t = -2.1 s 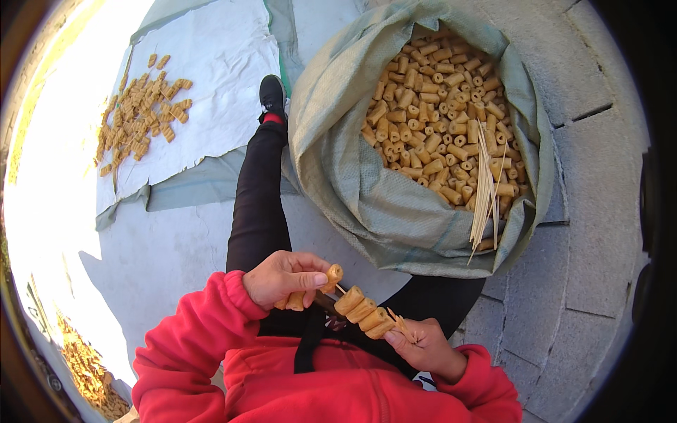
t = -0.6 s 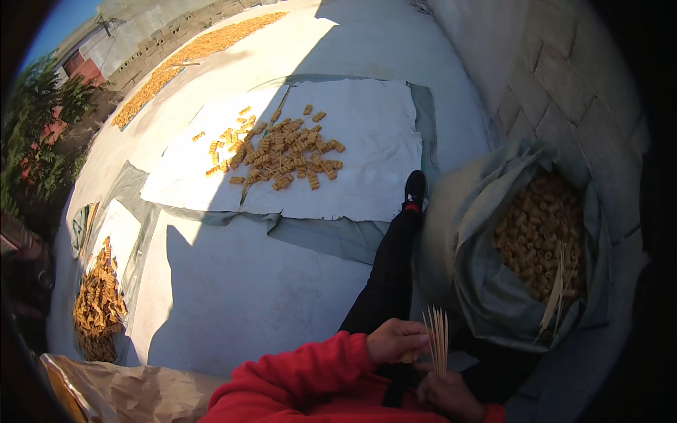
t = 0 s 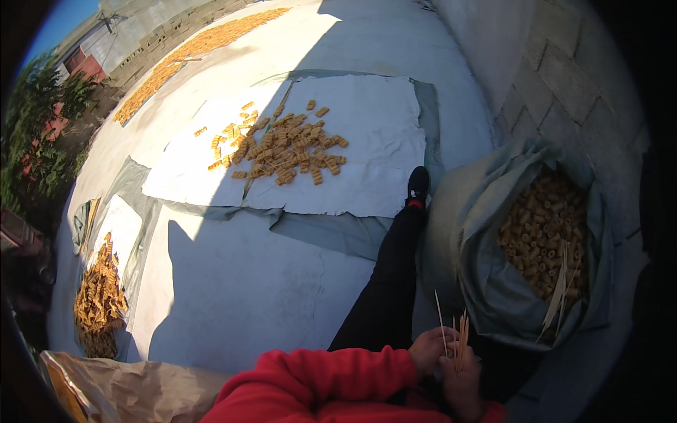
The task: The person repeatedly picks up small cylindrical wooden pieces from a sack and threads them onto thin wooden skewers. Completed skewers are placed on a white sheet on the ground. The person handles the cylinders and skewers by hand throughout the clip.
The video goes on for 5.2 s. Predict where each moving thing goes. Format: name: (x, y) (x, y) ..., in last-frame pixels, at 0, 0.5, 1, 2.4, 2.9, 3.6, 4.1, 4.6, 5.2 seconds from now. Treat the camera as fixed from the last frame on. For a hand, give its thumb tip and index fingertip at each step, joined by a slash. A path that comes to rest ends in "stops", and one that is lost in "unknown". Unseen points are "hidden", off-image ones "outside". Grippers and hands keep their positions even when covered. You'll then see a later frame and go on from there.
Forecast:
bundle of thin wooden skewers: (462, 344) (504, 334) (474, 373) (441, 381) (453, 380) (488, 370) (503, 389) (507, 381) (541, 368)
single thin wooden skewer: (442, 328) (473, 341) (445, 362) (423, 372) (443, 362) (470, 344) (489, 351) (492, 347) (521, 338)
small tan cylinder: hidden (452, 350) (438, 311) (425, 387) (440, 374) (464, 362) (480, 368) (484, 364) (512, 356)
small tan cylinder: hidden hidden (406, 339) (409, 332) (440, 317) (473, 349) (486, 357) (489, 353) (518, 344)
left hand: (450, 332)/(459, 334) (446, 345)/(450, 352) (427, 309)/(433, 316) (433, 288)/(450, 303) (437, 304)/(442, 307) (473, 342)/(474, 347) (511, 253)/(516, 229) (510, 244)/(512, 236) (524, 268)/(530, 262)
right hand: (445, 358)/(449, 349) (468, 353)/(463, 346) (451, 381)/(440, 379) (433, 394)/(429, 396) (443, 386)/(442, 386) (468, 370)/(459, 377) (481, 376)/(471, 376) (482, 372)/(474, 373) (510, 363)/(498, 365)

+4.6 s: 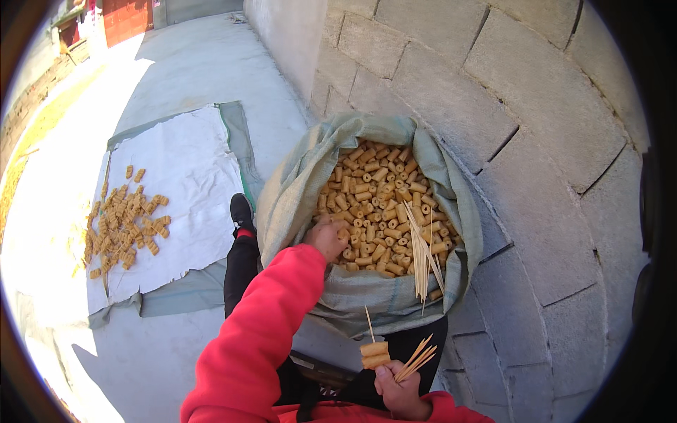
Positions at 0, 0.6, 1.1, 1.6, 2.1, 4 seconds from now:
bundle of thin wooden skewers: (415, 362) (443, 338) (422, 345) (422, 353) (396, 379) (401, 377)
single thin wooden skewer: (374, 343) (399, 324) (370, 343) (369, 348) (365, 356) (358, 364)
small tan cylinder: (377, 361) (399, 343) (378, 362) (376, 366) (370, 372) (368, 381)
small tan cylinder: (374, 349) (398, 331) (373, 351) (372, 355) (367, 362) (363, 371)
small tan cylinder: hidden (353, 264) (330, 320) (340, 334) (345, 325) (356, 362)
left hand: (344, 235)/(344, 225) (357, 263)/(364, 252) (341, 328)/(350, 291) (349, 340)/(357, 302) (333, 326)/(341, 321) (339, 342)/(344, 352)
right hand: (379, 368)/(373, 372) (400, 352)/(390, 358) (387, 368)/(377, 374) (385, 372)/(376, 378) (375, 384)/(376, 379) (374, 390)/(369, 388)

